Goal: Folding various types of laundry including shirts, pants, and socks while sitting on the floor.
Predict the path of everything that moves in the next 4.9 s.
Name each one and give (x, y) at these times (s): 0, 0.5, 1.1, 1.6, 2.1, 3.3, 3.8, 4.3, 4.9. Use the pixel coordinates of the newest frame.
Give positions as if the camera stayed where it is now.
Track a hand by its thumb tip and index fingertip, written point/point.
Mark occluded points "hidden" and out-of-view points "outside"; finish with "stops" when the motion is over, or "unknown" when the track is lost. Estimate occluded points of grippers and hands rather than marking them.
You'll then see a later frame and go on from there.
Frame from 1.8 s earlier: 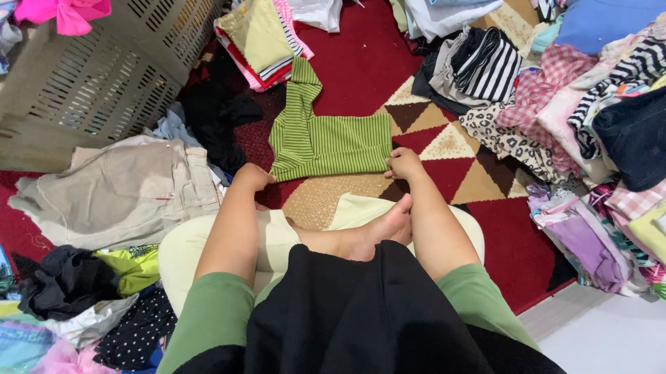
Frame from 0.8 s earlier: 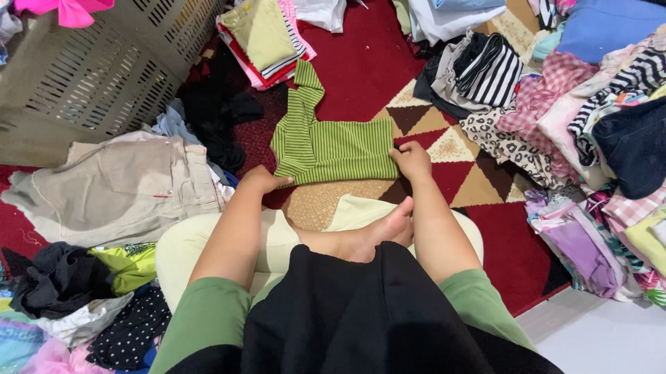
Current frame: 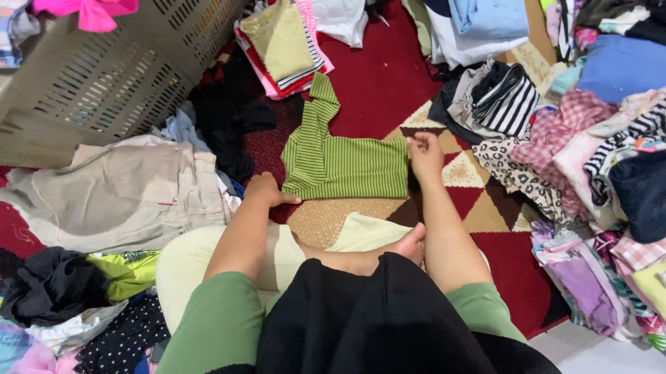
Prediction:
green striped shirt: (341, 164) (330, 169) (332, 163) (339, 161) (339, 163) (343, 169) (343, 168) (348, 174) (348, 179)
left hand: (299, 202)/(266, 180) (296, 194)/(266, 180) (297, 193)/(268, 180) (296, 194)/(267, 177) (306, 173)/(269, 174) (319, 101)/(319, 97) (318, 107)/(314, 103) (310, 198)/(309, 194) (325, 224)/(316, 218)
right hand: (410, 141)/(418, 136) (313, 134)/(298, 122) (349, 130)/(349, 127) (384, 183)/(377, 173) (370, 193)/(376, 187) (374, 202)/(373, 195) (371, 202)/(371, 194) (375, 194)/(380, 187) (391, 159)/(386, 140)

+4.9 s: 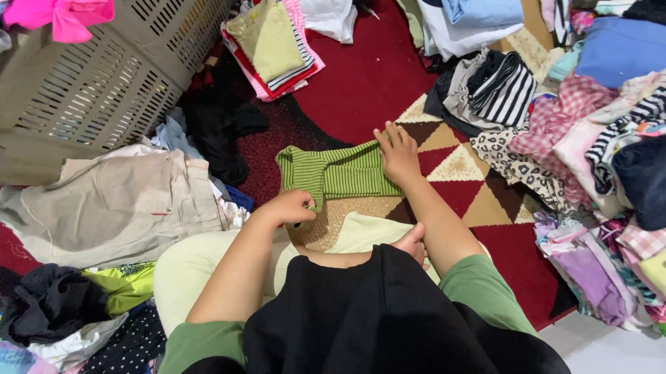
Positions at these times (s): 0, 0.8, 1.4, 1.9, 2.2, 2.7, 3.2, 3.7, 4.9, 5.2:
green striped shirt: (338, 172) (333, 172) (332, 172) (336, 172) (334, 172) (334, 172) (332, 172) (335, 172) (306, 165) (303, 166)
left hand: (316, 219)/(308, 214) (311, 182)/(295, 166) (289, 157)/(285, 158) (286, 155)/(284, 157) (280, 151)/(284, 157) (280, 151)/(284, 159) (287, 152)/(285, 158) (294, 159)/(288, 159) (306, 145)/(302, 161) (298, 160)/(292, 161)
right hand: (381, 149)/(375, 130) (391, 153)/(381, 138) (391, 166)/(387, 164) (320, 223)/(308, 217) (305, 234)/(299, 222) (309, 218)/(316, 215) (342, 196)/(344, 193) (373, 168)/(383, 160) (294, 202)/(305, 174) (303, 215)/(293, 178)

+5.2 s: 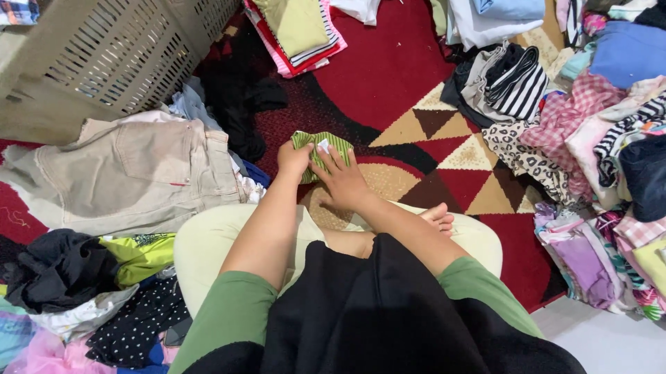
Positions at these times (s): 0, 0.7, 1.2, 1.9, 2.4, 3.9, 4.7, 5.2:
green striped shirt: (321, 152) (324, 158) (324, 164) (330, 160) (327, 160) (324, 165) (333, 156) (322, 147)
left hand: (314, 145)/(307, 146) (302, 146)/(291, 136) (307, 146)/(298, 131) (308, 141)/(305, 134) (306, 140)/(304, 135) (299, 145)/(295, 143) (313, 141)/(312, 126) (305, 143)/(300, 134)
right hand: (319, 201)/(312, 163) (346, 141)/(342, 139) (330, 160)/(338, 157) (351, 140)/(346, 149) (348, 161)/(346, 159) (349, 159)/(344, 156) (344, 152)/(354, 151) (317, 173)/(316, 137)

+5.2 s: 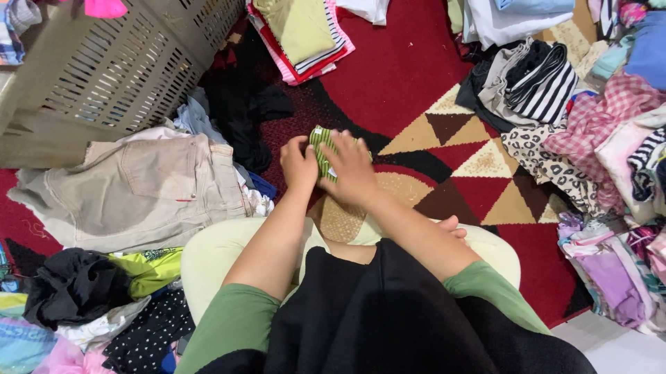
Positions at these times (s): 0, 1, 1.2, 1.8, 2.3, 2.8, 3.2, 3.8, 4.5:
green striped shirt: (329, 154) (345, 142) (346, 142) (348, 145) (353, 151) (353, 172) (351, 171) (357, 172) (357, 176)
left hand: (312, 149)/(306, 140) (312, 132)/(313, 142) (332, 150)/(328, 156) (346, 167)/(333, 147) (334, 173)/(336, 152) (332, 171)/(345, 153) (335, 180)/(344, 161) (350, 173)/(355, 166) (358, 223)/(348, 211)
right hand: (323, 180)/(322, 144) (355, 140)/(368, 131) (361, 141)/(374, 140) (351, 151)/(358, 144) (375, 164)/(376, 155) (386, 205)/(366, 215) (353, 173)/(360, 153) (376, 157)/(373, 149) (364, 149)/(359, 139)

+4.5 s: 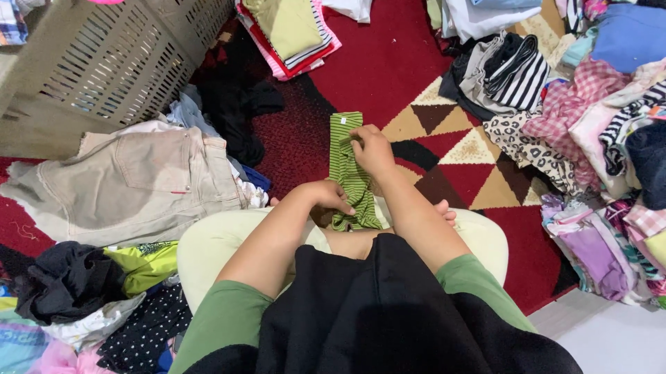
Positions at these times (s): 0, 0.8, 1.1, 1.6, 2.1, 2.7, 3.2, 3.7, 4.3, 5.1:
green striped shirt: (350, 171) (350, 176) (348, 175) (344, 173) (346, 158) (341, 155) (342, 148) (345, 146) (341, 151) (335, 137)
left hand: (352, 217)/(341, 206) (349, 234)/(339, 221) (361, 226)/(333, 200) (343, 200)/(324, 188) (329, 160)/(328, 153) (327, 141)/(322, 142) (346, 161)/(324, 148) (334, 140)/(325, 139) (338, 162)/(320, 154) (336, 140)/(328, 139)
right hand: (356, 144)/(350, 134) (358, 151)/(360, 134) (369, 180)/(366, 170) (363, 223)/(354, 184) (356, 173)/(354, 160) (337, 165)/(345, 155) (354, 149)/(352, 135) (356, 143)/(364, 141) (345, 148)/(361, 146) (344, 143)/(351, 156)

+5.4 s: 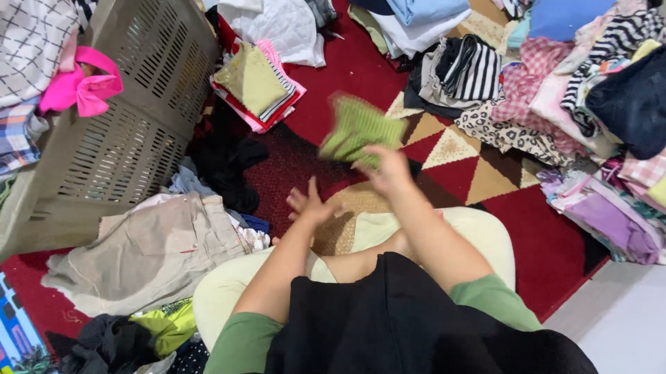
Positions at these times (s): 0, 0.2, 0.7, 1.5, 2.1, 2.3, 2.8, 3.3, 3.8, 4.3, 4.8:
green striped shirt: (361, 132) (475, 65) (502, 61) (482, 62) stops
small black garment: (224, 166) (224, 166) (224, 166) (224, 166) (224, 166) (224, 166) (224, 156) (264, 192) (311, 222) (316, 230) (332, 302)
left hand: (346, 205)/(313, 182) (340, 230)/(304, 187) (340, 225)/(303, 187) (340, 230)/(302, 186) (341, 229)/(306, 186) (338, 221)/(304, 179) (276, 184)/(254, 178) (257, 188)/(266, 176) (261, 195)/(223, 189) (335, 236)/(339, 210) (322, 318)/(323, 304)
right hand: (366, 145)/(377, 140) (475, 81)/(485, 84) (515, 67)/(521, 71) (494, 76)/(524, 56) (437, 110)/(477, 89) (400, 148)/(427, 123) (399, 206)/(410, 180) (413, 160)/(424, 148) (343, 218)/(339, 206) (334, 227)/(340, 227) (376, 337)/(367, 314)

